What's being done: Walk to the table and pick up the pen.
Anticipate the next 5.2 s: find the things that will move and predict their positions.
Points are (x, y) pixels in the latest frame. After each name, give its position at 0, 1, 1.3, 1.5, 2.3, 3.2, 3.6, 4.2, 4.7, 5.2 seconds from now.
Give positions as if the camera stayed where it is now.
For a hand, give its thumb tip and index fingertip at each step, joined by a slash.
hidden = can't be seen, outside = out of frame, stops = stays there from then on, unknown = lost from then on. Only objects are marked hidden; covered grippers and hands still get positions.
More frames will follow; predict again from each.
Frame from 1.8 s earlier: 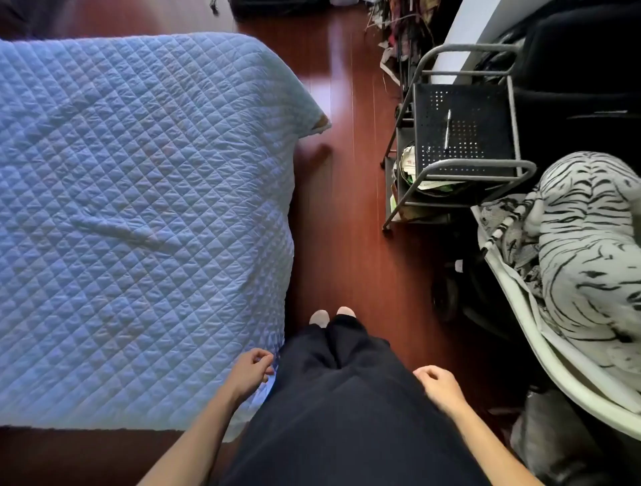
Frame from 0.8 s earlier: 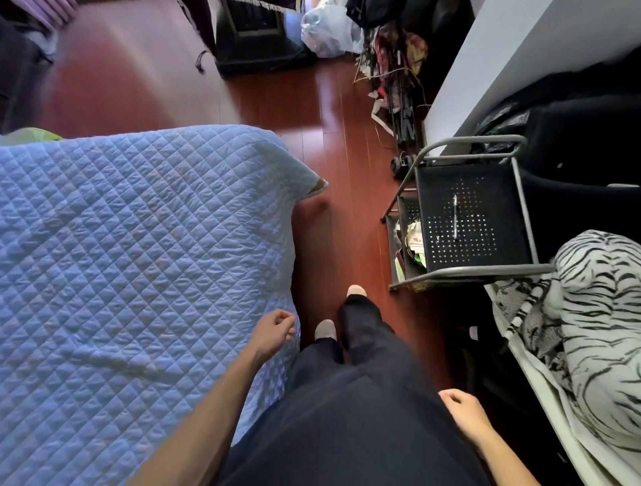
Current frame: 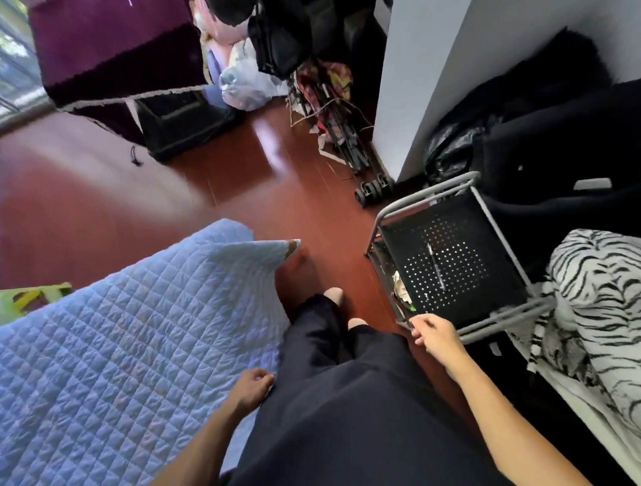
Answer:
pen barrel with black grip: (437, 268) (437, 268) (437, 267) (435, 269) (424, 295) (308, 159) (261, 104) (178, 51) (127, 30) outside
clear pen cap with clip: (430, 250) (430, 250) (432, 251) (429, 253) (426, 266) (298, 141) (249, 88) (163, 44) (115, 22) outside
left hand: (268, 384)/(268, 396) (326, 278)/(320, 283) (326, 277)/(326, 283) (326, 278)/(324, 284) (311, 275)/(314, 281) (205, 236)/(203, 234) (170, 143)/(178, 145) (143, 174)/(149, 175) (70, 99)/(72, 96) (37, 67)/(40, 66)
right hand: (415, 323)/(409, 329) (424, 309)/(420, 311) (434, 268)/(437, 269) (432, 265)/(440, 265) (422, 285)/(424, 289) (292, 142)/(290, 145) (248, 92)/(246, 94) (161, 38)/(160, 41) (110, 16)/(108, 18) outside

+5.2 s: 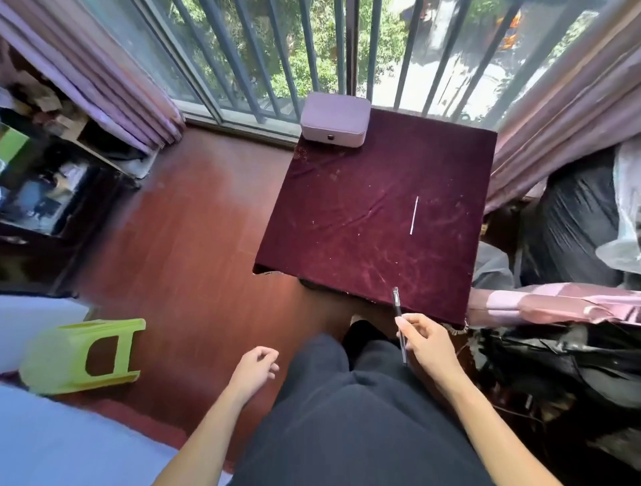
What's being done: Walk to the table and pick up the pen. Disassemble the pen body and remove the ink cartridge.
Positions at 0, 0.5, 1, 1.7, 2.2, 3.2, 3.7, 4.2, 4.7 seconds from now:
pen barrel with black grip: (401, 329) (380, 277) (368, 267) (357, 256) (359, 247) (356, 238) (351, 232) (342, 227) (342, 231)
clear pen cap with clip: (397, 298) (384, 248) (373, 246) (360, 239) (368, 236) (364, 230) (365, 221) (358, 197) (358, 198)
left hand: (272, 358)/(277, 363) (263, 303)/(264, 308) (316, 280)/(318, 285) (357, 247)/(362, 247) (362, 243)/(365, 243) (360, 232)/(360, 242) (357, 228)/(361, 228) (344, 221)/(348, 217) (344, 225)/(348, 223)
right hand: (399, 321)/(395, 325) (380, 270)/(377, 271) (369, 262)/(365, 262) (358, 257)/(358, 251) (372, 239)/(372, 237) (364, 229)/(359, 231) (367, 221)/(364, 219) (359, 193)/(360, 189) (361, 191)/(365, 188)

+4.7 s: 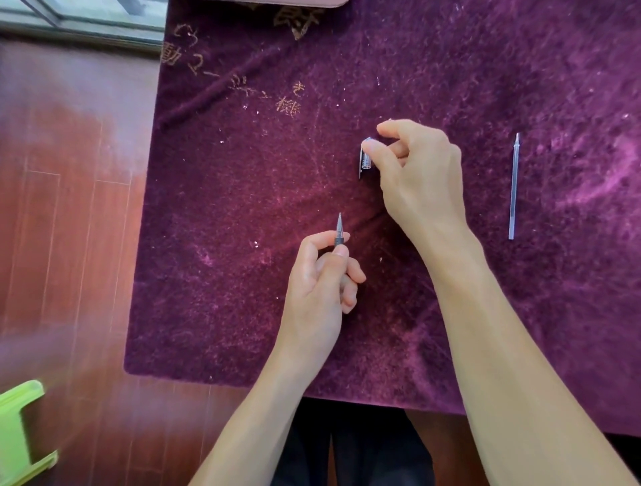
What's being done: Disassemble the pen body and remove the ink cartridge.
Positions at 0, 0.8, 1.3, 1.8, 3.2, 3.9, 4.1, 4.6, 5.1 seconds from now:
pen barrel with black grip: (339, 263) (398, 277) (392, 277) (385, 270) (396, 276) (394, 279) (391, 279) (366, 261) (360, 258)
small metal pen tip cone: (340, 221) (416, 237) (407, 244) (401, 235) (413, 243) (414, 240) (414, 232) (384, 151) (383, 155)
left hand: (341, 248)/(350, 237) (405, 261)/(411, 259) (398, 262)/(407, 264) (388, 255)/(399, 259) (397, 262)/(412, 271) (397, 264)/(409, 273) (394, 265)/(407, 271) (366, 247)/(378, 254) (361, 244)/(371, 246)
right hand: (375, 135)/(380, 123) (416, 238)/(412, 241) (410, 239)/(403, 244) (412, 224)/(404, 237) (414, 238)/(413, 242) (423, 231)/(413, 236) (424, 222)/(412, 226) (391, 153)/(385, 152) (387, 157)/(386, 153)

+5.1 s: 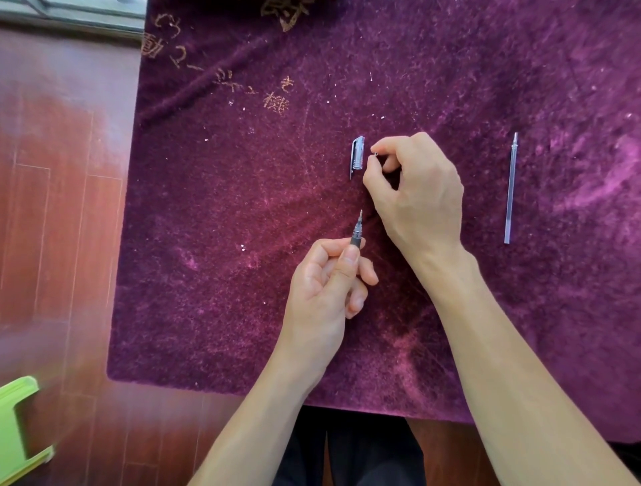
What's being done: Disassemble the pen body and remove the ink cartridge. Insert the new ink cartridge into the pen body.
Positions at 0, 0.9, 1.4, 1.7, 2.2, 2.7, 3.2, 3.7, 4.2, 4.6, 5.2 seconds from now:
pen barrel with black grip: (350, 264) (383, 278) (389, 285) (393, 286) (409, 273) (413, 268) (406, 266) (405, 263) (395, 267) (392, 275) (394, 286)
thin ink cartridge: (361, 215) (399, 235) (415, 238) (452, 191) (484, 180) (483, 175) stops
thin ink cartridge: (511, 187) (511, 187) (511, 187) (511, 187) (511, 187) (511, 187) (511, 187) (544, 192) (551, 195) (488, 214) (490, 232)
left hand: (350, 249)/(361, 250) (385, 262)/(395, 268) (393, 271)/(401, 273) (395, 275)/(404, 279) (412, 261)/(424, 269) (417, 256)/(429, 264) (408, 254)/(418, 261) (407, 250)/(416, 257) (398, 255)/(410, 261) (395, 266)/(406, 270) (397, 278)/(409, 279)
right hand: (378, 157)/(378, 153) (404, 241)/(395, 244) (433, 190)/(421, 198) (481, 133)/(464, 146) (492, 122)/(484, 133) (486, 117)/(484, 127) (526, 121)/(525, 139) (506, 138)/(517, 151) (540, 131)/(531, 159) (509, 170)/(489, 187) (512, 181)/(494, 193)

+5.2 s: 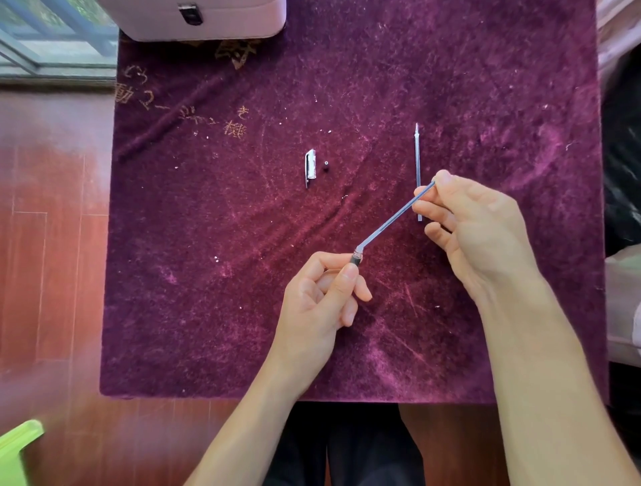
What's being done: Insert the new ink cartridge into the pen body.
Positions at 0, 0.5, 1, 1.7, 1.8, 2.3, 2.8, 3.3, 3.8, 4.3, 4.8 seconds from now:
pen barrel with black grip: (348, 276) (349, 275) (353, 274) (347, 265) (345, 263) (334, 264) (324, 264) (310, 262) (315, 265) (326, 267) (332, 266)
small metal pen tip cone: (325, 166) (325, 166) (325, 166) (325, 166) (325, 166) (325, 166) (325, 166) (327, 165) (335, 207) (335, 215) (340, 226)
thin ink cartridge: (398, 213) (401, 206) (399, 199) (359, 217) (353, 224) (341, 226) (326, 223) (307, 221) (312, 225) (327, 229) hidden
left hand: (349, 268)/(359, 268) (349, 266)/(360, 267) (355, 265)/(366, 266) (350, 254)/(360, 256) (347, 253)/(358, 254) (335, 254)/(348, 252) (325, 254)/(336, 255) (310, 252)/(322, 252) (314, 254)/(327, 256) (325, 257)/(337, 259) (331, 256)/(345, 255)
right hand: (439, 173)/(424, 185) (443, 160)/(430, 172) (438, 143)/(427, 154) (379, 178)/(371, 183) (372, 190)/(365, 194) (354, 230)/(343, 233) (360, 196)/(354, 194) (326, 165)/(326, 159) (343, 216)/(332, 203) (344, 225)/(338, 206) (349, 234)/(339, 219)

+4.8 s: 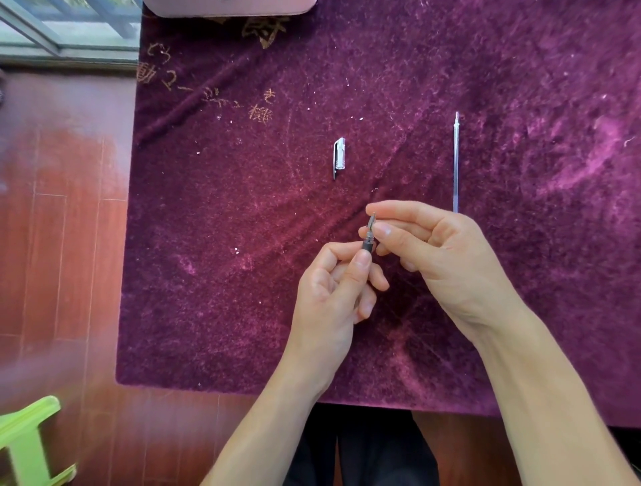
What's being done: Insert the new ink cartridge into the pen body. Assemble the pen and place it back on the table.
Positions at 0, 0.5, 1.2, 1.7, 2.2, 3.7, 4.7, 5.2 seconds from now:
pen barrel with black grip: (361, 265) (362, 265) (362, 259) (370, 254) (371, 253) (318, 248) (356, 260) (372, 262)
clear pen cap with clip: (340, 155) (340, 155) (340, 155) (340, 155) (340, 155) (337, 157) (395, 205) (403, 203)
small metal pen tip cone: (372, 221) (374, 222) (375, 221) (382, 218) (381, 219) (318, 207) (370, 217) (387, 222)
left hand: (361, 254)/(375, 253) (362, 255)/(376, 254) (364, 246)/(379, 246) (372, 243)/(387, 243) (371, 242)/(386, 241) (318, 237)/(321, 231) (355, 255)/(363, 230) (371, 259)/(379, 232)
right hand: (381, 231)/(371, 214) (381, 230)/(369, 231) (378, 227)/(365, 227) (388, 219)/(372, 214) (394, 217)/(372, 211) (316, 137)/(341, 128) (407, 194)/(403, 183) (418, 196)/(416, 180)

